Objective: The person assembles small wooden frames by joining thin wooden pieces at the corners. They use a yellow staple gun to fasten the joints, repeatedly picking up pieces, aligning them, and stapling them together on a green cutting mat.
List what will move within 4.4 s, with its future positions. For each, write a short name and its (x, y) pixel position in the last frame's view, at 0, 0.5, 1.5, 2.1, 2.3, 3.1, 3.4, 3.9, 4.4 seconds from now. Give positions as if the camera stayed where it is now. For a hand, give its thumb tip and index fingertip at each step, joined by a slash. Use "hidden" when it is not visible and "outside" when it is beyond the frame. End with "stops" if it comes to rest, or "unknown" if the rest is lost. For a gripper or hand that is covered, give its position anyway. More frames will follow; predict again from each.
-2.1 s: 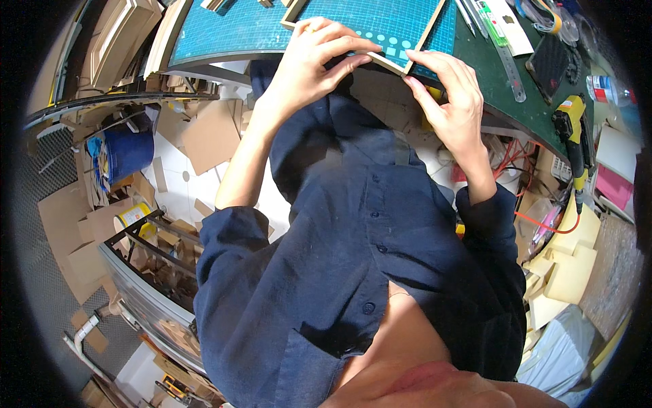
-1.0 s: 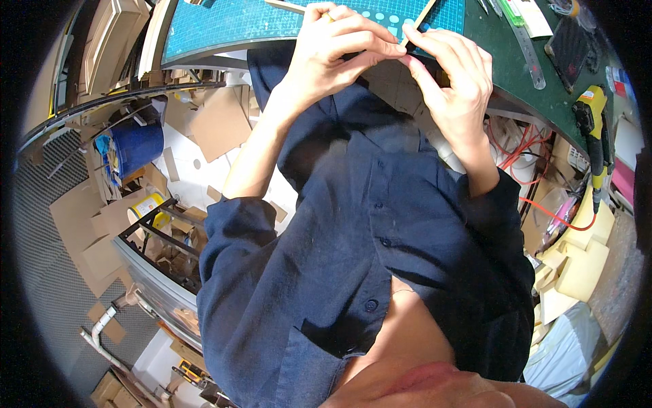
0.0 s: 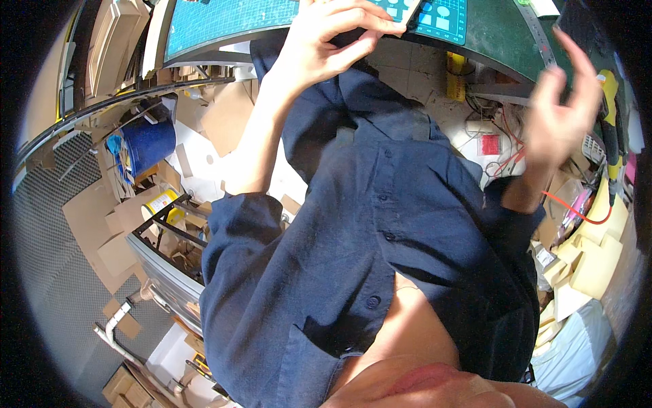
yellow staple gun: (609, 107) (603, 97) (484, 100) (469, 90) (469, 89) (466, 88) (469, 89) stops
rectangular wooden frame: (410, 12) (408, 12) (400, 18) (399, 20) (397, 21) (398, 21) (401, 21) (390, 25) (390, 27)
left hand: (372, 38)/(388, 30) (373, 39)/(390, 30) (376, 35)/(387, 28) (370, 38)/(382, 27) (370, 38)/(382, 27) (358, 38)/(377, 27) (359, 35)/(380, 25) (358, 31)/(348, 5) (358, 28)/(349, 10)
right hand: (547, 60)/(559, 35) (600, 107)/(617, 96) (455, 110)/(472, 82) (436, 103)/(447, 82) (433, 102)/(446, 81) (433, 103)/(447, 76) (433, 102)/(447, 78) (434, 104)/(445, 81) (438, 97)/(448, 76)

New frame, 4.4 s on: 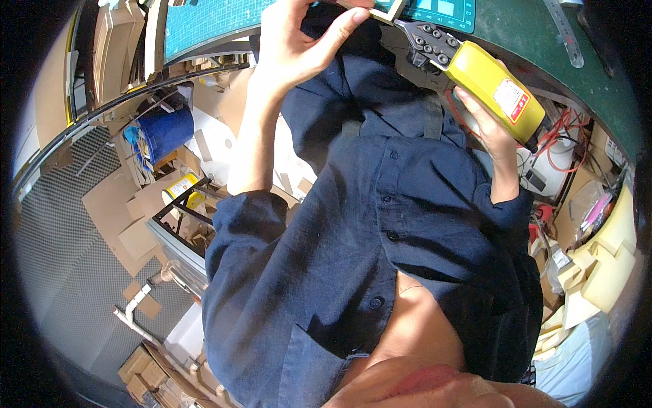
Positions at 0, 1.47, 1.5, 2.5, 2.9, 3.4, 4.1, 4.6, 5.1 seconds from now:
rectangular wooden frame: (384, 13) (78, 105) (66, 181) (217, 296) (209, 306) stops
short wooden strip: hidden hidden hidden hidden (158, 36) (158, 36) (160, 6) (156, 9) (135, 48)
left hand: (355, 15)/outside (92, 76)/(108, 58) (79, 118)/(89, 97) (216, 284)/(216, 291) (160, 208)/(158, 205) outside (172, 7)/(168, 9) (175, 12)/(170, 13) (133, 23)/(132, 23)

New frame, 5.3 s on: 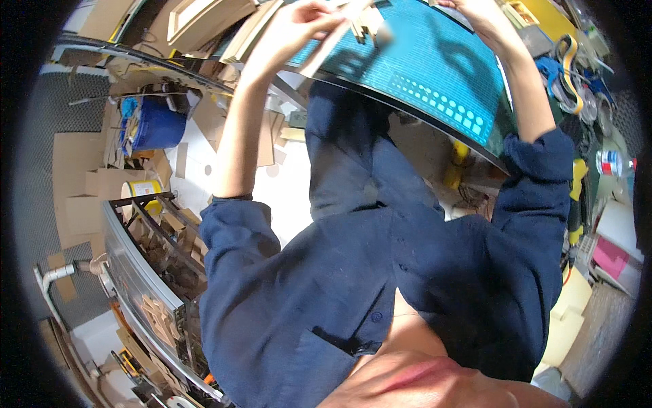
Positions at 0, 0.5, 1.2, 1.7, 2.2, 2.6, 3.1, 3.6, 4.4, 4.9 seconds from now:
short wooden strip: (332, 39) (469, 77) (487, 92) (483, 111) (482, 110) (479, 112) (473, 121) (477, 125) (474, 126) (471, 127)
long wooden strip: (444, 3) (428, 79) (427, 83) (434, 103) (420, 93) (424, 93) (427, 96) (405, 70) hidden hidden
left hand: (348, 16)/(345, 15) (440, 45)/(441, 46) (405, 79)/(425, 77) (423, 102)/(439, 96) (448, 131)/(454, 119) (449, 127)/(456, 117) (440, 127)/(451, 126) (440, 124)/(453, 124) stops
right hand: outside (475, 80)/(458, 69) (489, 125)/(495, 106) (467, 144)/(472, 125) (463, 133)/(466, 114) (463, 133)/(464, 111) (465, 133)/(467, 113) (467, 137)/(472, 108) (466, 132)/(472, 117) (466, 131)/(471, 121)

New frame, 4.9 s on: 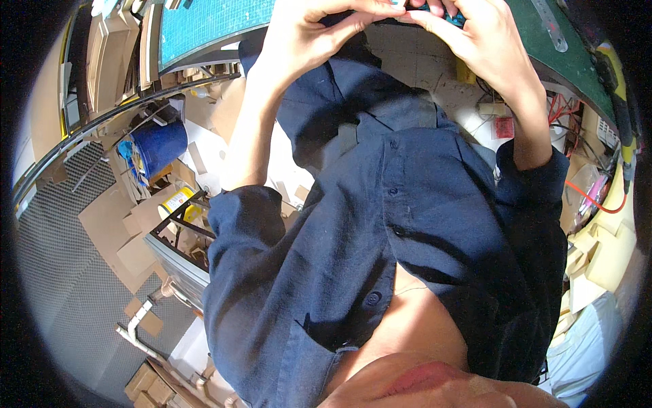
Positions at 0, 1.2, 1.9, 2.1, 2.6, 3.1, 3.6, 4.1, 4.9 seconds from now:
yellow staple gun: (613, 84) (613, 84) (613, 84) (613, 84) (613, 84) hidden (528, 103) (491, 74) (490, 73)
right hand: (416, 13)/outside (412, 22)/outside (404, 22)/outside (403, 22)/outside unknown

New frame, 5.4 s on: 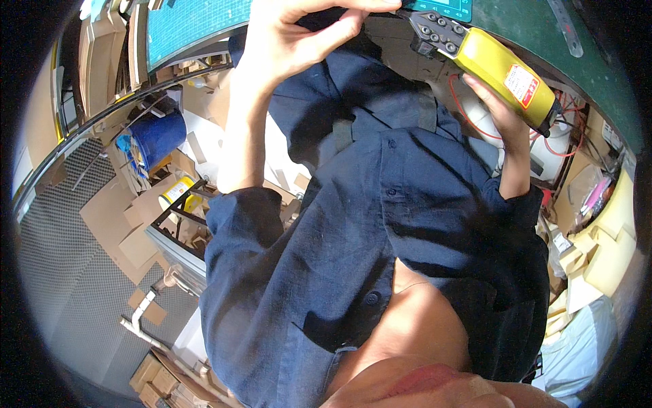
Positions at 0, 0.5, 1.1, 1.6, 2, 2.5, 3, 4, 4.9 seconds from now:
left hand: (359, 15)/(384, 6) (360, 14)/(385, 5) (358, 16)/(383, 6) (351, 5)/outside (349, 6)/outside (371, 12)/outside (368, 10)/outside outside outside
right hand: (461, 81)/(461, 52) (463, 84)/(454, 61) (466, 92)/(450, 67) (466, 89)/(451, 65) (467, 92)/(451, 65) (462, 86)/(449, 62) (464, 85)/(452, 64) (466, 89)/(450, 64) (459, 85)/(455, 58)

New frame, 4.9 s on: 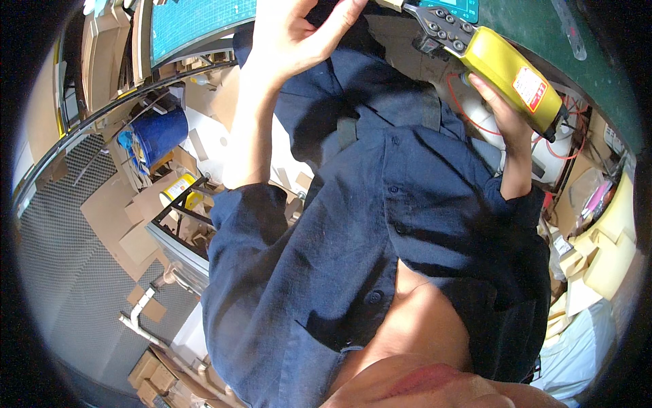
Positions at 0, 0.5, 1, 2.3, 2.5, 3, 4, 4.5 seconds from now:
yellow staple gun: (502, 72) (631, 234) hidden hidden hidden hidden hidden hidden
long wooden strip: (390, 4) outside outside outside outside outside (325, 1) outside
short wooden strip: hidden hidden (129, 51) (134, 31) (137, 23) (463, 17) outside outside
left hand: outside (395, 26)/outside outside (157, 30)/(148, 34) (154, 26)/(148, 30) (426, 17)/outside (364, 23)/outside (385, 22)/(387, 5)
right hand: (464, 86)/(460, 59) (609, 201)/(618, 184) unknown

